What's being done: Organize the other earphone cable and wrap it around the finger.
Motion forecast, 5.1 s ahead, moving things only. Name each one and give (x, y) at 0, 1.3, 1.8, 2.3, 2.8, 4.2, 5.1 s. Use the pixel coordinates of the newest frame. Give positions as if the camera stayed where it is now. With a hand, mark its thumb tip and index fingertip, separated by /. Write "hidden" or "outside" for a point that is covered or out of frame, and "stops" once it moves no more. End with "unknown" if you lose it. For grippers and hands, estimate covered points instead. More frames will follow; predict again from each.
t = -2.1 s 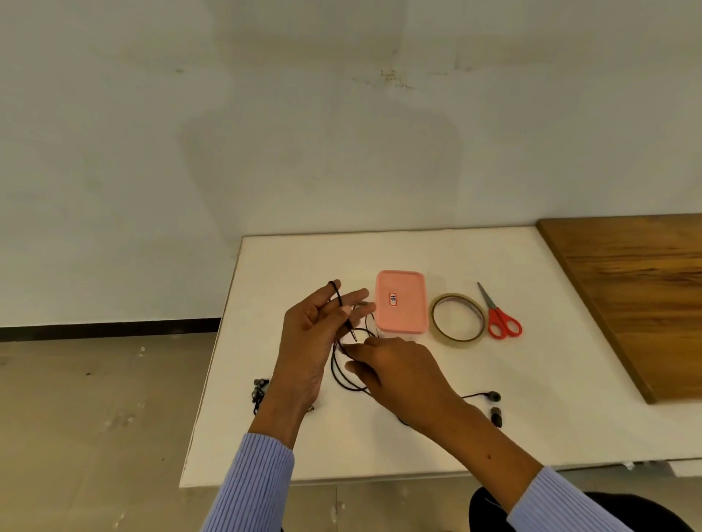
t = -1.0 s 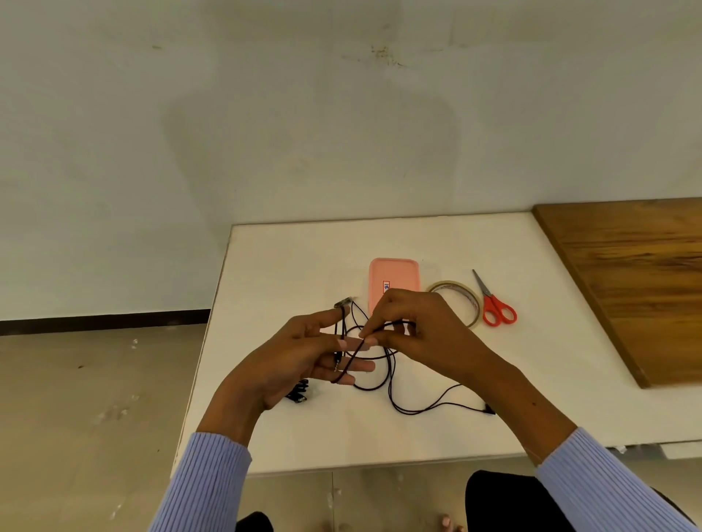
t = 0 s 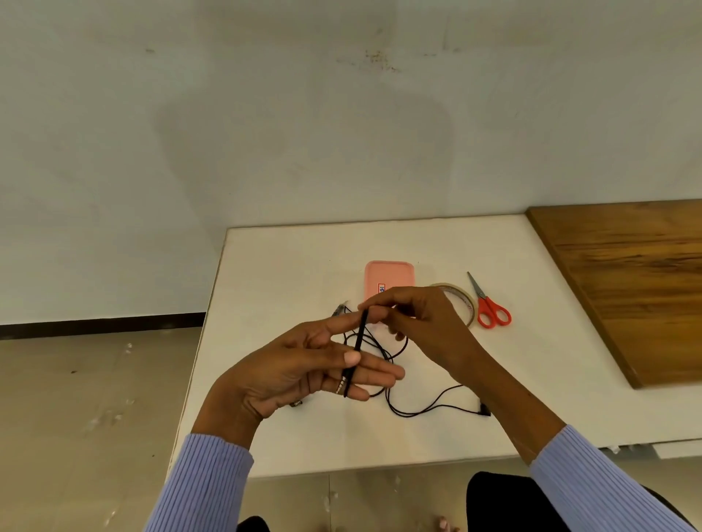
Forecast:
black wired earphones: (364, 351) (373, 354) (363, 337) (335, 309) (360, 360) (324, 313) (370, 337)
left hand: (365, 356)/(389, 316) (375, 370)/(396, 323) (366, 341)/(391, 302) (341, 301)/(311, 260) (362, 372)/(374, 329) (336, 316)/(314, 271) (368, 350)/(397, 304)
right hand: (378, 308)/(361, 305) (382, 309)/(376, 301) (375, 311)/(365, 308) (343, 338)/(338, 335) (373, 314)/(367, 311) (346, 344)/(342, 338) (380, 294)/(378, 302)

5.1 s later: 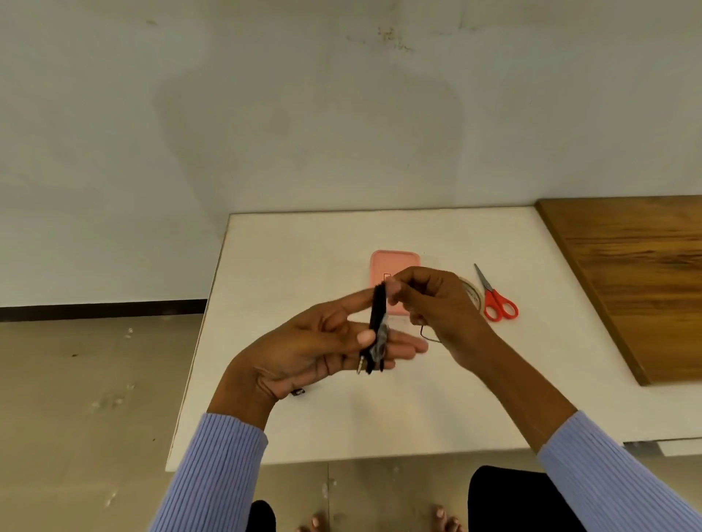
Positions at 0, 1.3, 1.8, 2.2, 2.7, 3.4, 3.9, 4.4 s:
black wired earphones: (376, 327) (377, 336) (364, 318) (363, 308) (362, 306) (353, 301) (352, 294) (361, 301)
left hand: (375, 340)/(406, 294) (376, 352)/(407, 306) (362, 321)/(380, 285) (355, 310)/(368, 299) (359, 310)/(366, 297) (353, 305)/(369, 299) (352, 293)/(363, 286) (360, 293)/(371, 287)
right hand: (387, 284)/(385, 292) (389, 302)/(377, 299) (366, 317)/(360, 311) (381, 307)/(373, 299) (370, 299)/(366, 294) (353, 318)/(345, 302) (357, 307)/(347, 284) (360, 315)/(364, 294)

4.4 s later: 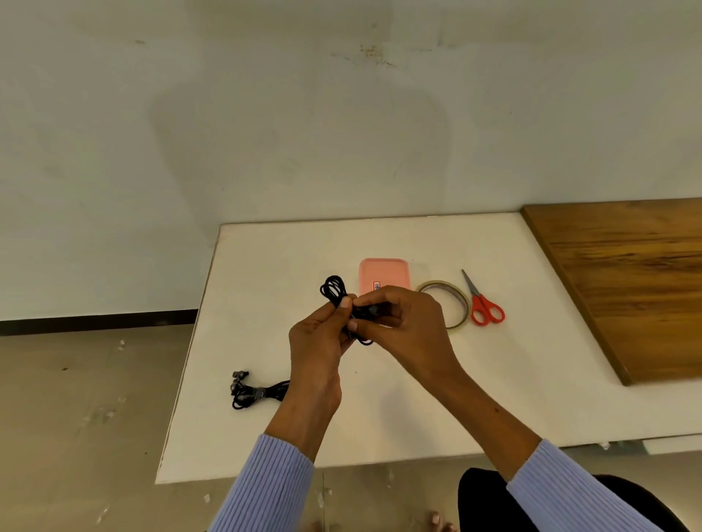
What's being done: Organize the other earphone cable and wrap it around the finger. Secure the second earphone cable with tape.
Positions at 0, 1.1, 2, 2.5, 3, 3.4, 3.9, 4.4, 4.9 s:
black wired earphones: (348, 308) (355, 307) (346, 319) (340, 314) (338, 312) (336, 312) (364, 339) (359, 338) (338, 312)
roll of clear tape: (443, 306) (396, 310) (386, 342) (384, 341) (383, 341) (382, 339) (393, 351) (386, 350) (376, 328)
left hand: (347, 301)/(358, 295) (361, 296)/(375, 298) (352, 309)/(369, 312) (348, 305)/(366, 312) (347, 303)/(360, 311) (348, 302)/(358, 308) (367, 332)/(383, 333) (362, 334)/(378, 337) (345, 307)/(360, 309)
right hand: (347, 322)/(351, 301) (373, 340)/(379, 330) (389, 314)/(380, 295) (396, 315)/(400, 302) (396, 312)/(410, 305) (398, 310)/(416, 308) (386, 321)/(380, 338) (398, 333)/(379, 343) (408, 336)/(387, 303)

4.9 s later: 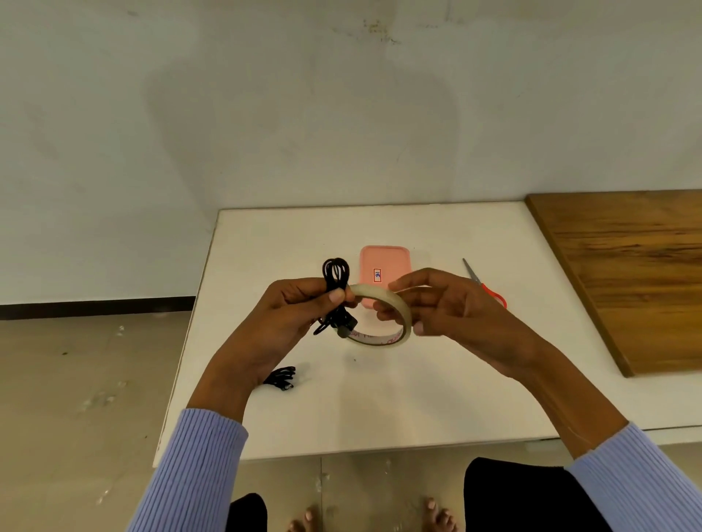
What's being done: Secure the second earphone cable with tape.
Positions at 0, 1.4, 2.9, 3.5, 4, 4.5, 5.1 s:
black wired earphones: (337, 298) (341, 304) (374, 303) (386, 288) (372, 286) (380, 282) (432, 276)
roll of clear tape: (376, 315) (370, 332) (416, 338) (413, 337) (409, 342) (410, 356) (438, 353)
left hand: (344, 293)/(360, 295) (346, 295)/(362, 306) (375, 299)/(396, 303) (388, 283)/(413, 286) (376, 277)/(405, 284) (385, 276)/(411, 280) (439, 264)/(466, 275)
right hand: (408, 323)/(388, 290) (406, 297)/(388, 294) (409, 302)/(409, 298) (404, 287)/(403, 278) (400, 282)/(408, 272) (398, 313)/(388, 293) (434, 347)/(431, 338)

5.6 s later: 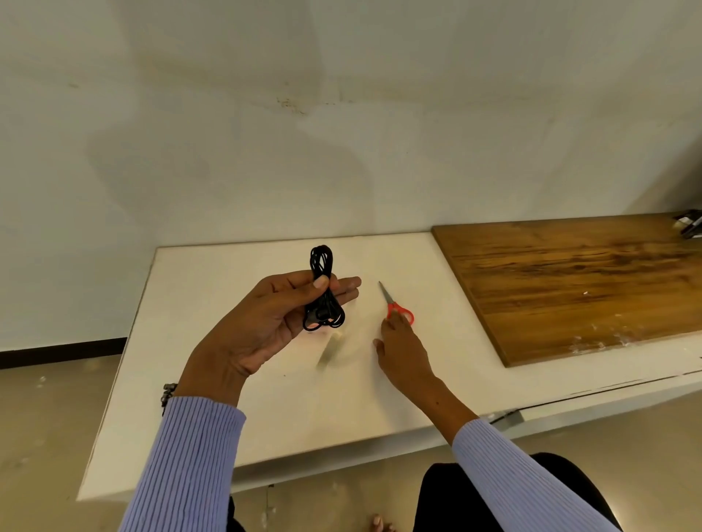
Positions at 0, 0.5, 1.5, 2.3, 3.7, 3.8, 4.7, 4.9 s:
black wired earphones: (322, 289) (306, 286) (309, 284) (307, 285) (292, 270) (291, 269) (278, 286) (279, 294)
roll of clear tape: (330, 349) (322, 343) (317, 353) (312, 358) (339, 320) (338, 321) (385, 318) (384, 317)
red-handled scissors: (394, 306) (376, 340) (375, 312) (339, 339) (384, 327) (366, 332) (370, 315) (370, 317)
left hand: (325, 283)/(353, 285) (311, 282)/(332, 286) (312, 279)/(333, 282) (313, 279)/(333, 284) (295, 263)/(314, 263) (294, 263)/(313, 264) (281, 281)/(301, 282) (283, 287)/(301, 289)
right hand: (376, 335)/(384, 319) (380, 346)/(388, 339) (376, 324)/(368, 323) (365, 321)/(314, 349) (356, 318)/(374, 328) (334, 337)/(363, 332) (357, 328)/(389, 306) (363, 334)/(392, 313)

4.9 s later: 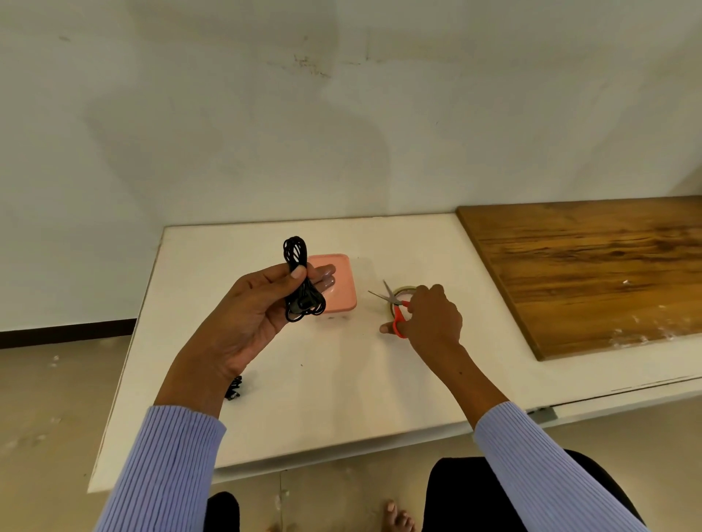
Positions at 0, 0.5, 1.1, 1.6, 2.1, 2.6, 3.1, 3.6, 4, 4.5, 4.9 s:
black wired earphones: (301, 280) (295, 285) (299, 287) (293, 282) (284, 274) (281, 273) (278, 274) (281, 274) (294, 273) (284, 292) (322, 302)
red-handled scissors: (396, 306) (379, 304) (375, 287) stops
left hand: (305, 272)/(325, 275) (298, 279)/(320, 279) (303, 276)/(324, 279) (296, 271)/(312, 273) (283, 262)/(299, 263) (282, 263)/(298, 266) (280, 263)/(295, 266) (282, 263)/(297, 266) (296, 264)/(315, 264) (293, 284)/(304, 288) (318, 306)/(336, 317)
right hand: (385, 323)/(416, 300) (373, 315)/(380, 313) (331, 292)/(327, 293) (336, 299)/(326, 293) (335, 305)/(330, 288) (343, 277)/(331, 292) (345, 289)/(336, 293) (347, 305)/(335, 293) (333, 284)/(326, 289) (343, 286)/(345, 286) (319, 301)/(321, 305)

